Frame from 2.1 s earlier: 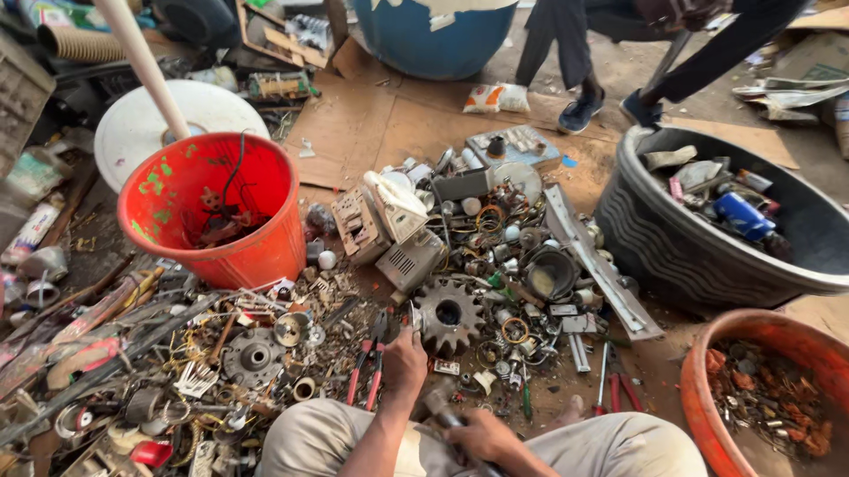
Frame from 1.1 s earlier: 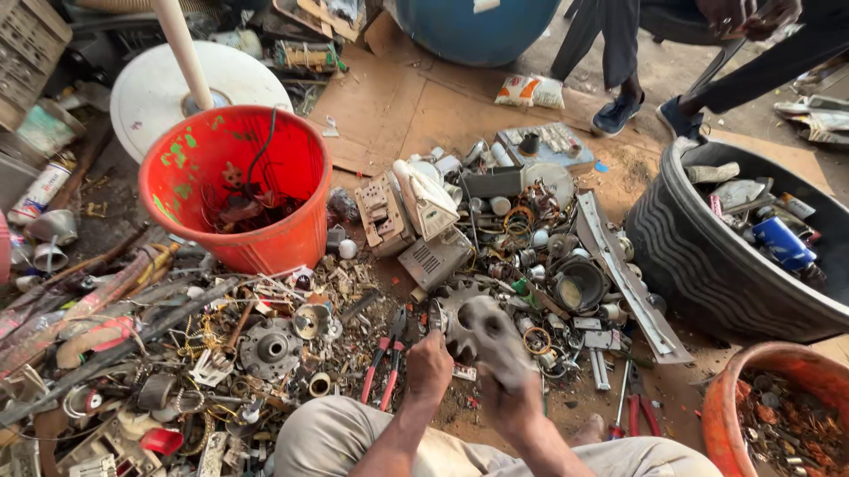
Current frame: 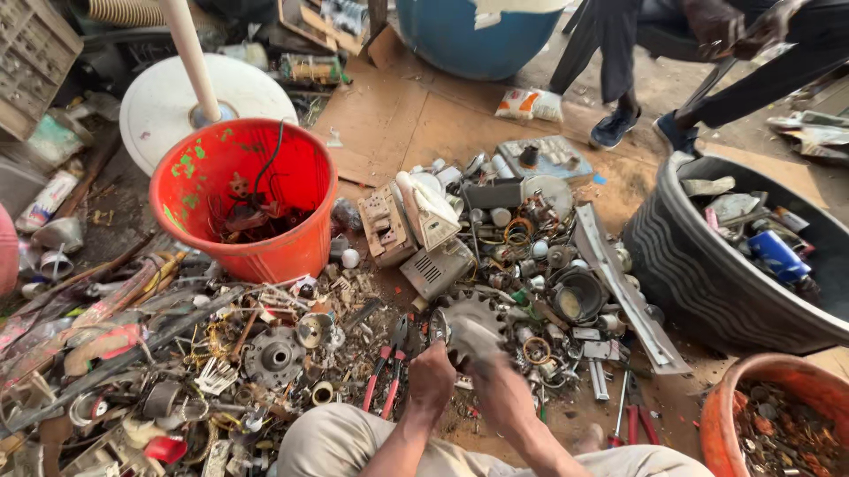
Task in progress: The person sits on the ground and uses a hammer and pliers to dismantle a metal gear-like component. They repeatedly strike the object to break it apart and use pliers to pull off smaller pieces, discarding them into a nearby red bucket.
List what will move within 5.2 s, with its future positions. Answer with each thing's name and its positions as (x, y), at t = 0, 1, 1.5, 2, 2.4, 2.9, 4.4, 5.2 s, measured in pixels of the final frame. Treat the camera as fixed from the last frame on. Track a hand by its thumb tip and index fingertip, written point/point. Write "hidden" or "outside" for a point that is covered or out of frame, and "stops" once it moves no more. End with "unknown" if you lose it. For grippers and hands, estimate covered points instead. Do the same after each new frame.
steel hammer with dark handle: (480, 344) (612, 395) (632, 361) (577, 322) (501, 333) (487, 340) (659, 386) (494, 344)
small silvery metal component: (439, 327) (436, 327) (433, 333) stops
right hand: (475, 370)/(473, 365) (525, 365)/(525, 356) (522, 358)/(523, 366) (532, 339)/(529, 350) (494, 351)/(500, 357) (485, 373)/(484, 373) (544, 360)/(535, 350) (483, 374)/(496, 383)

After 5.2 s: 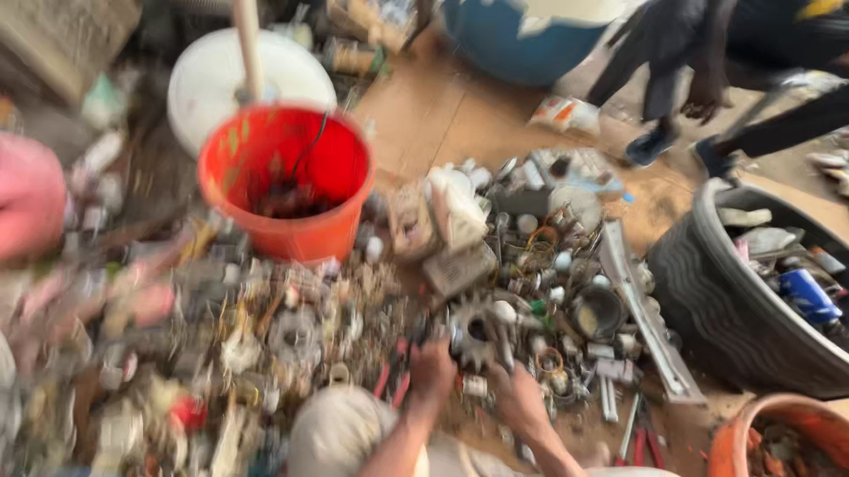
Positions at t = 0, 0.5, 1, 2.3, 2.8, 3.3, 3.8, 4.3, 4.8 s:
steel hammer with dark handle: (505, 350) (506, 385) (504, 371) (547, 324) (503, 346) (500, 359) (492, 354) (659, 431) (573, 339)
small silvery metal component: (439, 330) (443, 324) (441, 330) (434, 330) (435, 334) (431, 335) (444, 326) (450, 328) (458, 330)
left hand: (438, 357)/(443, 348) (440, 329)/(444, 328) (447, 347)/(447, 347) (441, 350)/(439, 348) (442, 348)/(442, 348) (444, 349)/(445, 350) (446, 347)/(444, 347) (443, 344)/(441, 343) (450, 347)/(449, 347)
right hand: (492, 378)/(503, 389) (497, 400)/(499, 418) (495, 395)/(498, 402) (514, 363)/(511, 374) (499, 373)/(500, 388) (486, 375)/(504, 376) (482, 373)/(488, 378) (555, 401)/(543, 378) (540, 377)/(526, 371)

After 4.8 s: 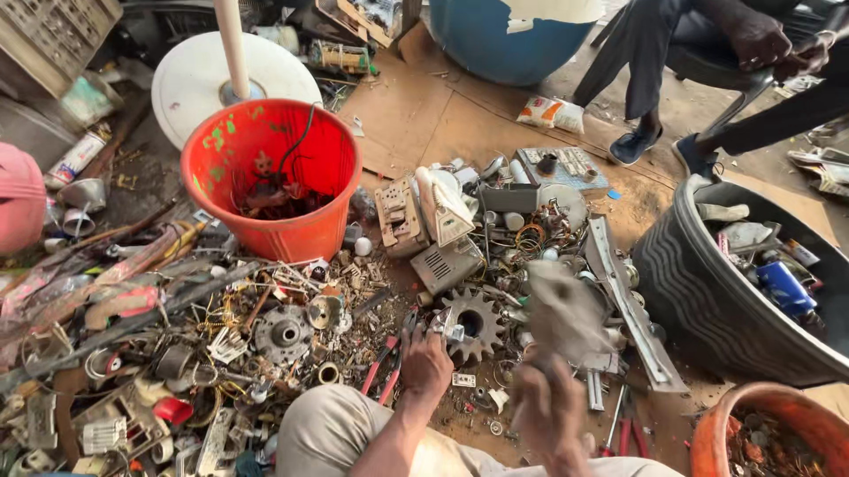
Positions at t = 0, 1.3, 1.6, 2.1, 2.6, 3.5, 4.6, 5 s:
steel hammer with dark handle: (557, 331) (497, 375) (494, 374) (476, 357) (503, 354) (481, 360) (484, 351) (468, 367)
small silvery metal component: (446, 326) (437, 326) (440, 328) (438, 326) (434, 328) (436, 335) stops
left hand: (439, 343)/(438, 343) (449, 328)/(438, 339) (443, 343)/(446, 340) (438, 348)/(440, 352) (436, 348)/(439, 351) (431, 339)/(433, 357) (416, 326)/(423, 324) (422, 332)/(432, 335)
right hand: (525, 370)/(512, 364) (490, 392)/(489, 416) (486, 390)/(485, 413) (474, 371)/(475, 390) (487, 379)/(487, 381) (479, 382)/(482, 400) (486, 378)/(485, 385) (479, 393)/(478, 380)

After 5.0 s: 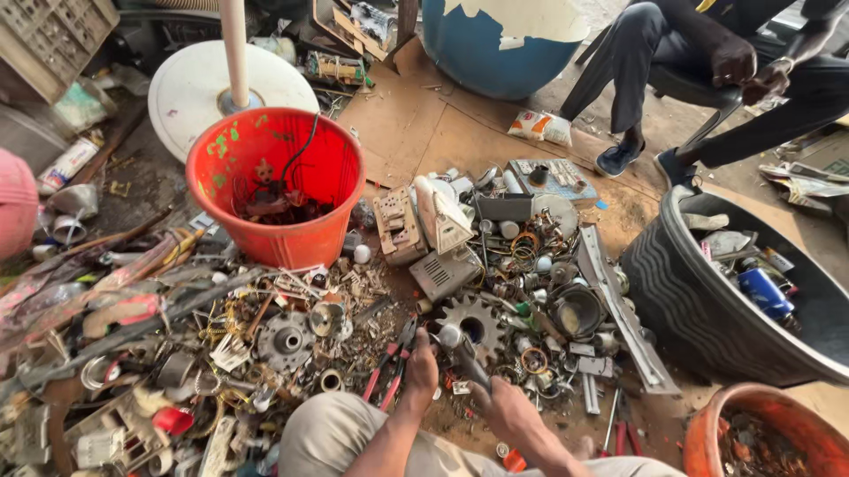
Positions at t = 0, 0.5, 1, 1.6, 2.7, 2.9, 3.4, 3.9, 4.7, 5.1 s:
steel hammer with dark handle: (471, 366) (515, 368) (505, 375) (513, 358) (485, 366) (486, 364) (475, 350) (473, 349) (489, 335) (469, 352)
small silvery metal component: (432, 339) (444, 345) (450, 331) (454, 331) (444, 335) (444, 330) (443, 333) (438, 325) (439, 335) (433, 329)
left hand: (425, 331)/(433, 335) (429, 348)/(434, 325) (443, 342)/(442, 340) (429, 337)/(435, 307) (440, 345)/(449, 346) (450, 351)/(450, 343) (452, 358)/(447, 351) (444, 352)/(444, 353) (440, 356)/(440, 357) (441, 358)/(441, 361)
right hand: (482, 391)/(481, 378) (515, 388)/(515, 418) (504, 394)/(502, 419) (508, 382)/(510, 398) (482, 382)/(487, 402) (482, 380)/(486, 402) (476, 366)/(483, 379) (489, 366)/(485, 373) (498, 358)/(501, 368) (477, 377)/(491, 386)

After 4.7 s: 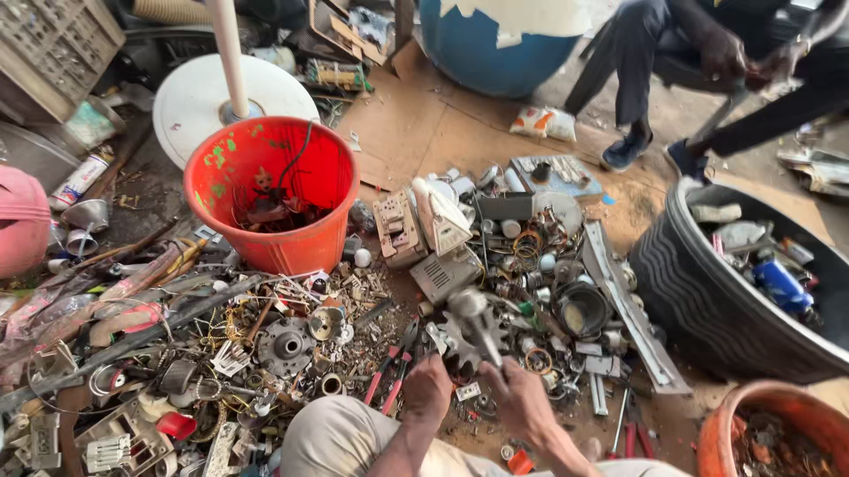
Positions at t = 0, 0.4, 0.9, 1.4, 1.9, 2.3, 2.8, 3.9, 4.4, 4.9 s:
steel hammer with dark handle: (483, 339) (467, 356) (510, 349) (513, 413) (515, 436) (520, 438) (514, 436) (503, 432) (493, 427) (495, 427)
small silvery metal component: (438, 339) (431, 333) (435, 331) (431, 341) (440, 341) (440, 341) (440, 341) (448, 340) (426, 327) (430, 320)
red-handled pliers: (397, 362) (397, 362) (397, 362) (397, 362) (406, 357) (414, 352) (445, 414) (465, 399) (437, 379) (425, 370)
left hand: (439, 361)/(439, 362) (439, 363)/(440, 365) (440, 352)/(441, 360) (415, 360)/(407, 347) (404, 368)/(395, 361) (415, 363)/(402, 368) (465, 446)/(457, 427) (483, 422)/(471, 415) (452, 411)/(444, 405) (432, 412)/(420, 381)
right hand: (492, 362)/(496, 373) (474, 382)/(489, 390) (509, 378)/(507, 396) (499, 435)/(506, 457) (501, 434)/(505, 451) (505, 437)/(510, 455) (501, 432)/(506, 451) (489, 433)/(494, 452) (475, 435)/(479, 448) (483, 429)/(485, 440)

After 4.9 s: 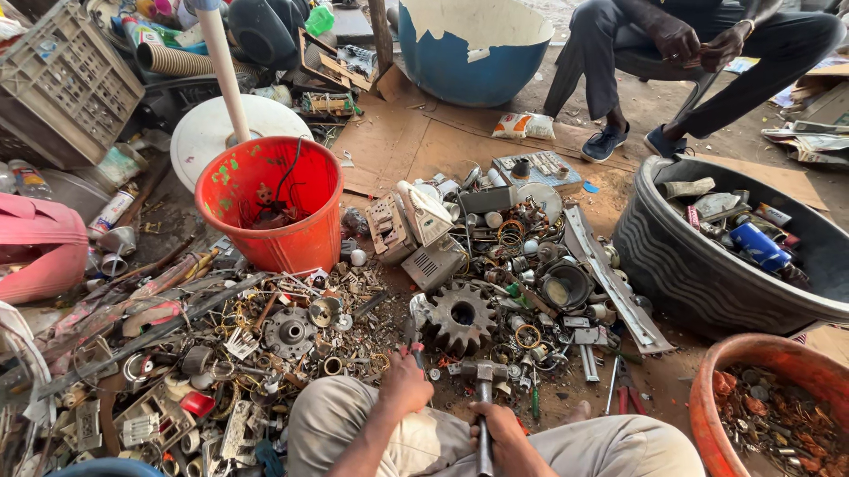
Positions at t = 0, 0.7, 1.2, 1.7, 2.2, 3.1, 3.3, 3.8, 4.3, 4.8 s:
steel hammer with dark handle: (484, 401) (430, 317) (430, 306) (505, 265) (454, 233) (437, 312) (434, 288) (447, 320) (511, 302) (489, 368)
small silvery metal component: (419, 309) (420, 319) (418, 317) (417, 314) (416, 315) (422, 314) (423, 314) (429, 327) (434, 306) (430, 307)
left hand: (420, 384)/(410, 360) (442, 395)/(424, 375) (436, 395)/(424, 371) (434, 396)/(421, 386) (433, 399)/(420, 386) (433, 397)/(411, 379) (440, 396)/(418, 385) (424, 385)/(412, 370) (414, 377)/(403, 370) (414, 383)/(407, 375)
right hand: (473, 403)/(476, 415) (438, 336)/(448, 331) (437, 332)/(444, 329) (459, 294)/(453, 292) (462, 285)/(462, 281) (446, 340)/(458, 343) (453, 311)/(462, 318) (458, 342)/(469, 347) (465, 342)/(466, 334) (473, 387)/(485, 399)

